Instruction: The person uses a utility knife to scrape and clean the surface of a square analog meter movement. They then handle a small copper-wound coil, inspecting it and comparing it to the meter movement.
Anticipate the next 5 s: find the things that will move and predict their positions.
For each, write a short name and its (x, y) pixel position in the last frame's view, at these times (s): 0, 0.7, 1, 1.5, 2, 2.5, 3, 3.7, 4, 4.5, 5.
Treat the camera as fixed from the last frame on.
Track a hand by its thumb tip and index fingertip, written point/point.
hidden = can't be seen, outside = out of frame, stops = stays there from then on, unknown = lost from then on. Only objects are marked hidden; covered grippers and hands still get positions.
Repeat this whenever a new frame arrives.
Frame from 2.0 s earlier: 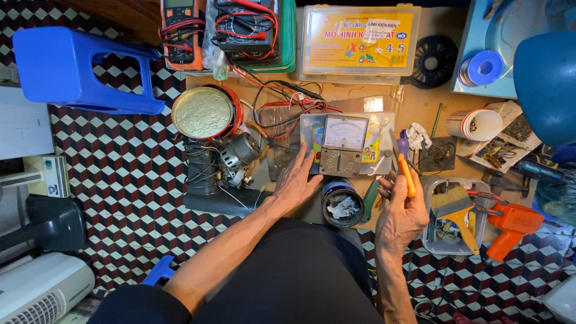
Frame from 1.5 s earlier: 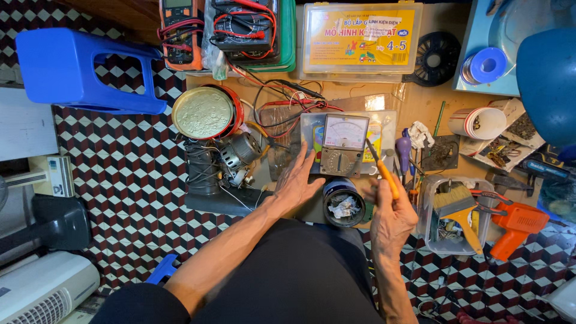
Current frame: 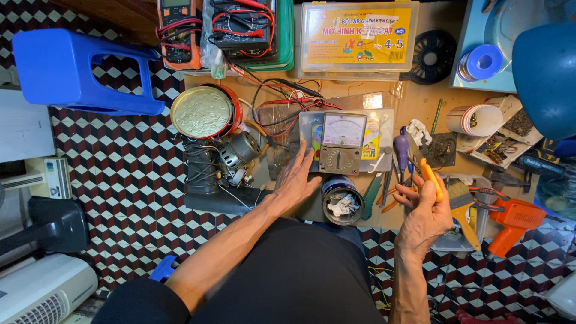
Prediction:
square analog multimeter with beige case: (342, 144) (342, 144) (338, 136) (368, 156) (405, 161) (384, 154) (383, 168) (382, 172) (382, 171) (378, 170) (376, 172)
orange-handled knife: (424, 167) (393, 150) stops
left hand: (319, 181)/(311, 149) (318, 175)/(314, 158) (306, 182)/(301, 165) (311, 179)/(309, 160) (378, 141)/(377, 127) (358, 133)/(365, 123) (358, 144)/(369, 140) (362, 151)/(370, 141) (360, 150)/(368, 141) (359, 150)/(366, 149) (358, 152)/(362, 154)
right hand: (433, 183)/(433, 171) (353, 167)/(378, 153) (318, 147)/(364, 124) (351, 161)/(408, 138) (372, 162)/(442, 142) (355, 165)/(412, 129) (412, 150)/(389, 137) (407, 153)/(393, 141) (406, 154)/(391, 142) (404, 154)/(390, 143) (402, 154)/(386, 146)

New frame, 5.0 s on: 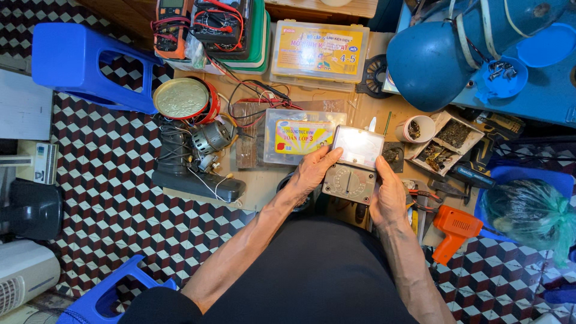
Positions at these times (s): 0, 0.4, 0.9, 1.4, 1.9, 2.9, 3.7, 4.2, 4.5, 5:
square analog multimeter with beige case: (353, 166) (347, 164) (341, 150) (345, 148) stops
left hand: (338, 151)/(344, 157) (332, 152)/(339, 149) (328, 145)/(329, 141) (328, 143)/(331, 142) (334, 144)/(336, 142) (326, 141)/(335, 138) stops
right hand: (381, 159)/(367, 152) (372, 157)/(365, 148) (344, 168)/(351, 162) (349, 169)/(352, 163) (351, 172)/(353, 166) (389, 166)/(389, 170) (379, 169)/(379, 172) stops

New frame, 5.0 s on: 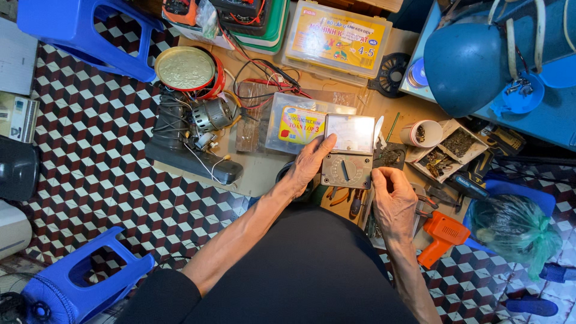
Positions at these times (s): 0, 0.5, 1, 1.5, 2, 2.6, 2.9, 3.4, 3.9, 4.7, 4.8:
square analog multimeter with beige case: (348, 152) (349, 153) (348, 154) (348, 153) (352, 146) (348, 145) (341, 134) (332, 142) (308, 141) (318, 140) (323, 140)
green utility knife: (316, 196) (316, 196) (316, 196) (316, 196) (316, 196) (316, 196) (316, 196) (316, 196) (316, 196) (346, 197) (349, 203)
left hand: (331, 139)/(335, 137) (332, 140)/(336, 138) (332, 143)/(335, 140) (333, 143)/(336, 139) (334, 146)/(336, 140) (332, 147)/(331, 142) (323, 138)/(329, 131) (295, 132)/(312, 134) (298, 142)/(300, 138) (308, 140)/(309, 142) (313, 138)/(312, 147)
right hand: (376, 173)/(375, 175) (376, 174)/(376, 175) (376, 174)/(376, 175) (367, 172)/(371, 173) (358, 163)/(367, 168) (369, 159)/(376, 163) (366, 159)/(366, 149) (360, 158)/(352, 141) (372, 171)/(378, 169) (342, 207)/(354, 202) (348, 218)/(352, 213)

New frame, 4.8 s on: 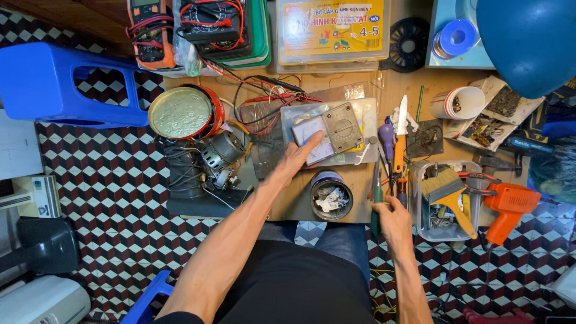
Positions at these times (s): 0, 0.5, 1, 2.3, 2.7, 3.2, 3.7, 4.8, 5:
green utility knife: (376, 200) (354, 177) (350, 174) (395, 174) (389, 179) (367, 178) (364, 179) (365, 179) (367, 183)
left hand: (317, 136)/(319, 144) (320, 163)/(305, 124) (321, 168)/(313, 118) (326, 164)/(317, 115) (327, 164)/(318, 114) (329, 166)/(320, 118) (328, 168)/(321, 121) (325, 172)/(317, 121) (324, 171)/(315, 121)
right hand: (377, 206)/(380, 198) (348, 171)/(344, 161) (338, 172)/(338, 162) (373, 185)/(362, 171) (377, 182)/(361, 185) (351, 176)/(348, 170) (347, 180)/(345, 173) (346, 179)/(344, 172) (355, 179)/(343, 182)

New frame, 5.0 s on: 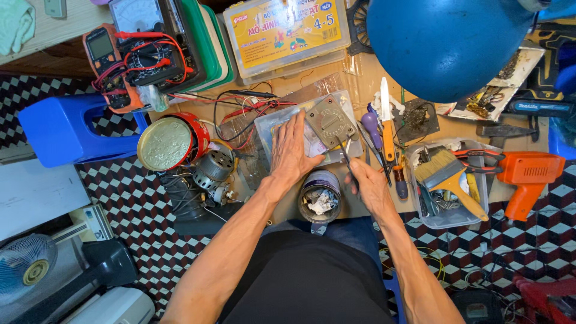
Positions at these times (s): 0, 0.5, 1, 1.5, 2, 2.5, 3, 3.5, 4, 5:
green utility knife: (351, 173) (341, 168) (338, 167) (339, 167) (339, 168) (342, 167) (346, 170) (345, 167) (344, 165) (362, 210)
left hand: (322, 160)/(300, 110) (323, 159)/(301, 111) (324, 160)/(302, 115) (324, 161)/(302, 117) (325, 162)/(303, 117) (323, 160)/(302, 111) (322, 157)/(300, 109) (321, 157)/(299, 108) (320, 157)/(301, 107) (323, 142)/(310, 126)
right hand: (354, 163)/(343, 167) (342, 165)/(340, 161) (340, 170)/(342, 162) (342, 172)/(340, 166) (342, 171)/(341, 165) (343, 169)/(343, 162) (349, 171)/(343, 169) (346, 169)/(343, 163) (346, 168)/(344, 165) (370, 193)/(361, 186)

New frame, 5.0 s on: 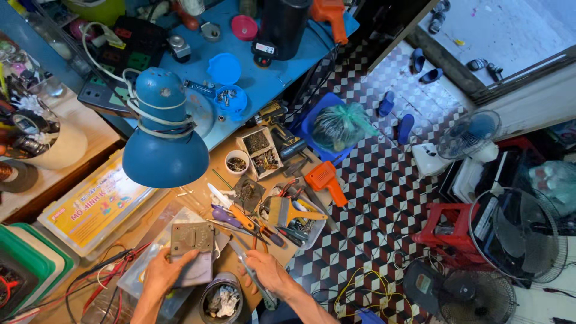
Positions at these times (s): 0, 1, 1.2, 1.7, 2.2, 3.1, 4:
square analog multimeter with beige case: (192, 254) (167, 222) (172, 223) (169, 227) (168, 230) (163, 230) (165, 225)
green utility knife: (254, 274) (227, 225) (228, 226) (225, 232) (224, 228) (221, 225) (216, 224)
left hand: (195, 252)/(179, 250) (178, 236)/(157, 238) (179, 237)/(159, 236) (177, 241)/(157, 239) (177, 244)/(161, 242) (173, 243)/(158, 242) (177, 243)/(152, 237)
right hand: (248, 258)/(241, 259) (195, 213)/(192, 211) (198, 215)/(194, 212) (196, 219)/(199, 229) (200, 234)/(196, 230) (207, 232)/(200, 229) (191, 232)/(190, 200)

